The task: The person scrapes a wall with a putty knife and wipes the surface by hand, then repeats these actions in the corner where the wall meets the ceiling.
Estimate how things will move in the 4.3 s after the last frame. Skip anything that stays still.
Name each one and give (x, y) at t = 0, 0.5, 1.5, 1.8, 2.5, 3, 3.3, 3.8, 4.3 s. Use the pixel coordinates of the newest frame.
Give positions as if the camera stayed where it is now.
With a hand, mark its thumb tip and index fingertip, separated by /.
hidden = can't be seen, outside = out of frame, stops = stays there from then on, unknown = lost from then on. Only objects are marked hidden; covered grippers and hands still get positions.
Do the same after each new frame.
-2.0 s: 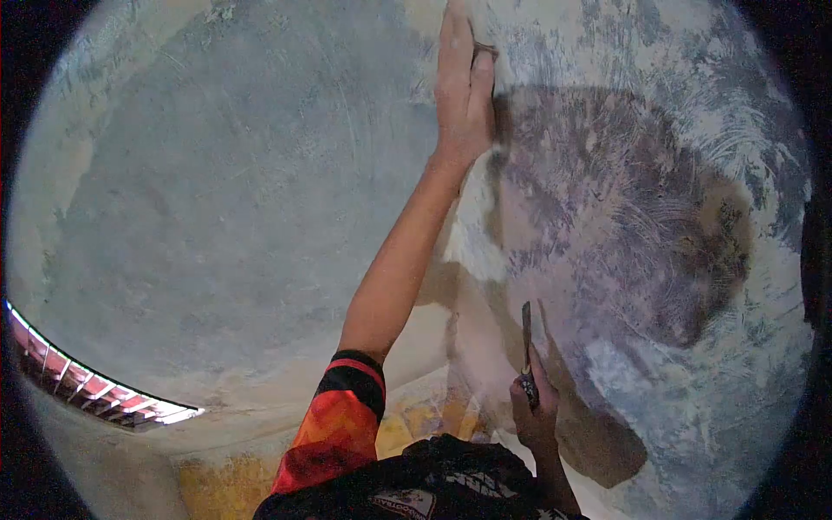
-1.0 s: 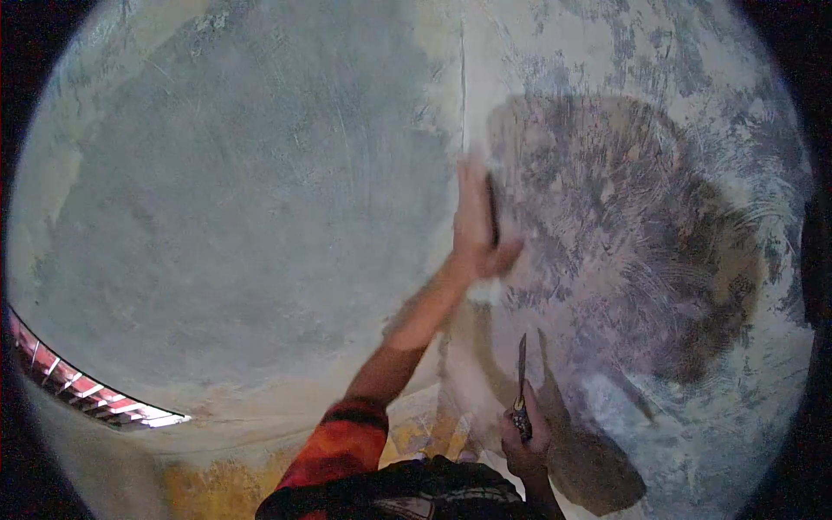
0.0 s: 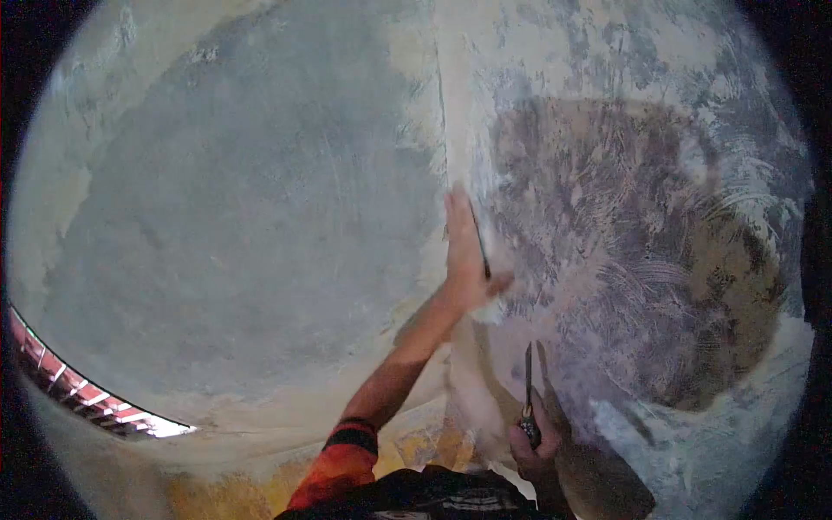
putty knife with black and yellow handle: (529, 399) (521, 407) (534, 419) (536, 415) (536, 422) (536, 422) (532, 422) (532, 420) (527, 414)
small folded piece of sandpaper: (480, 244) hidden hidden (483, 220) (484, 202) (487, 210) (485, 197) (482, 174) (479, 150)
left hand: (515, 240)/(459, 178) (518, 184)/(455, 111) (508, 130)/(465, 64) (499, 241)/(473, 188) (515, 195)/(459, 130) (516, 220)/(472, 163) (520, 154)/(465, 78) (529, 116)/(473, 56) (508, 187)/(467, 129)
right hand: (513, 432)/(529, 393) (504, 442)/(522, 404) (526, 445)/(538, 414) (527, 441)/(537, 409) (527, 444)/(538, 417) (527, 443)/(537, 416) (524, 447)/(534, 420) (523, 445)/(536, 416) (523, 435)/(530, 409)

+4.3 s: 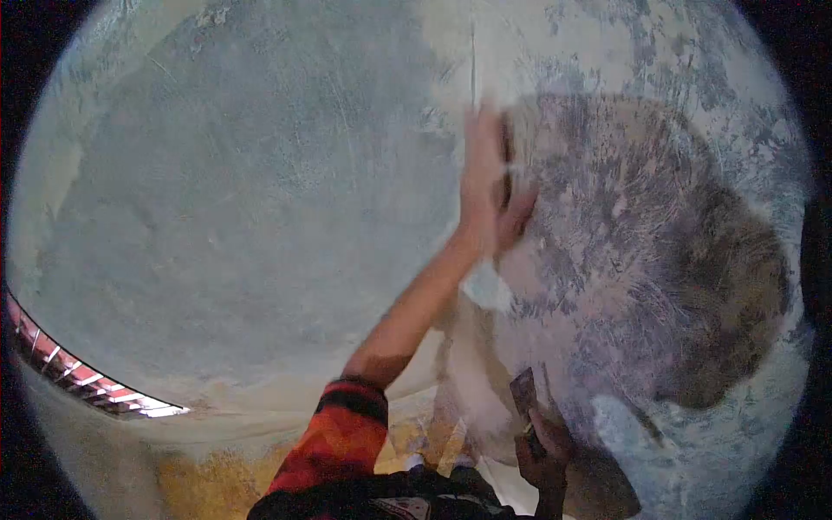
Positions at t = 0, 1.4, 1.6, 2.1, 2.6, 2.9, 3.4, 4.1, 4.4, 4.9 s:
putty knife with black and yellow handle: (528, 419) (528, 428) (517, 430) (470, 440) (480, 362) (495, 342) (504, 326) (480, 300) (477, 304) (473, 296)
small folded piece of sandpaper: (504, 140) (481, 264) (473, 290) (402, 446) (407, 388) (440, 355) (488, 301) (465, 270) (464, 271) (462, 264)
left hand: (532, 183)/(493, 116) (492, 267)/(477, 234) (478, 285)/(467, 259) (410, 431)/(419, 429) (421, 389)/(425, 382) (455, 360)/(454, 341) (513, 310)/(499, 253) (487, 278)/(479, 265) (483, 276)/(477, 268) (483, 273)/(483, 259)
right hand: (522, 439)/(532, 413) (502, 456)/(529, 421) (496, 457)/(521, 421) (465, 459)/(493, 427) (472, 402)/(487, 361) (499, 373)/(497, 338) (500, 348)/(511, 305) (472, 333)/(486, 296) (467, 334)/(486, 293) (462, 324)/(484, 282)

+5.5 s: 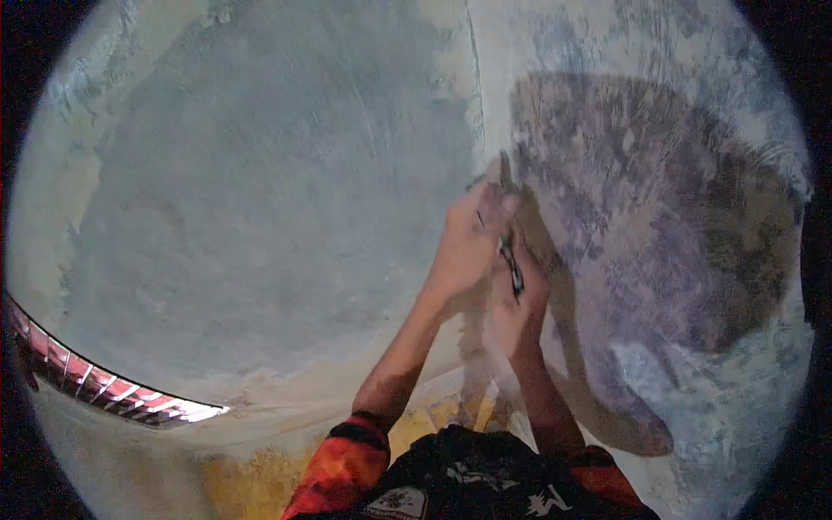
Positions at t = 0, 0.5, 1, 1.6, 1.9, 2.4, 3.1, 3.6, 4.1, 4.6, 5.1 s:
putty knife with black and yellow handle: (504, 237) (506, 209) (501, 191) (499, 165) (495, 150) (505, 125) (498, 315) (528, 280) (513, 272) (510, 278) (533, 324)
small folded piece of sandpaper: (489, 207) (490, 178) (481, 160) (477, 131) (474, 113) (482, 90) (485, 294) (514, 247) (504, 220) (506, 207) (488, 193)
left hand: (509, 204)/(500, 206) (511, 179)/(506, 180) (505, 161)/(500, 165) (509, 132)/(507, 132) (503, 112)/(497, 115) (512, 89)/(503, 82) (497, 294)/(491, 273) (529, 244)/(515, 208) (521, 227)/(511, 225) (521, 216)/(511, 215) (509, 182)/(496, 157)
right hand: (502, 262)/(513, 222) (497, 243)/(512, 203) (496, 224)/(511, 178) (498, 202)/(511, 159) (493, 188)/(510, 142) (495, 160)/(511, 114) (494, 338)/(501, 305) (524, 288)/(525, 259) (509, 267)/(502, 243) (510, 260)/(503, 241) (525, 347)/(535, 312)

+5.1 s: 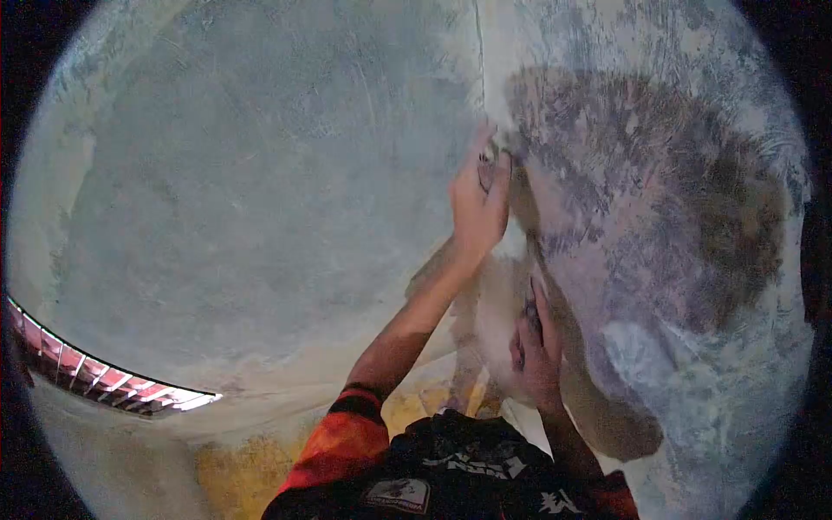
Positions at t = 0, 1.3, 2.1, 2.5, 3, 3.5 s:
putty knife with black and yellow handle: (530, 299) (540, 345) (533, 354) (539, 351) (532, 344) (517, 351)
small folded piece of sandpaper: (489, 169) hidden (511, 118) (529, 36) outside outside
left hand: (510, 158)/(496, 135) (546, 50)/outside (531, 124)/(497, 87) (559, 42)/outside outside outside
right hand: (523, 322)/(532, 288) (533, 370)/(539, 343) (534, 386)/(535, 356) (538, 376)/(537, 354) (532, 373)/(534, 350) (516, 381)/(519, 351)

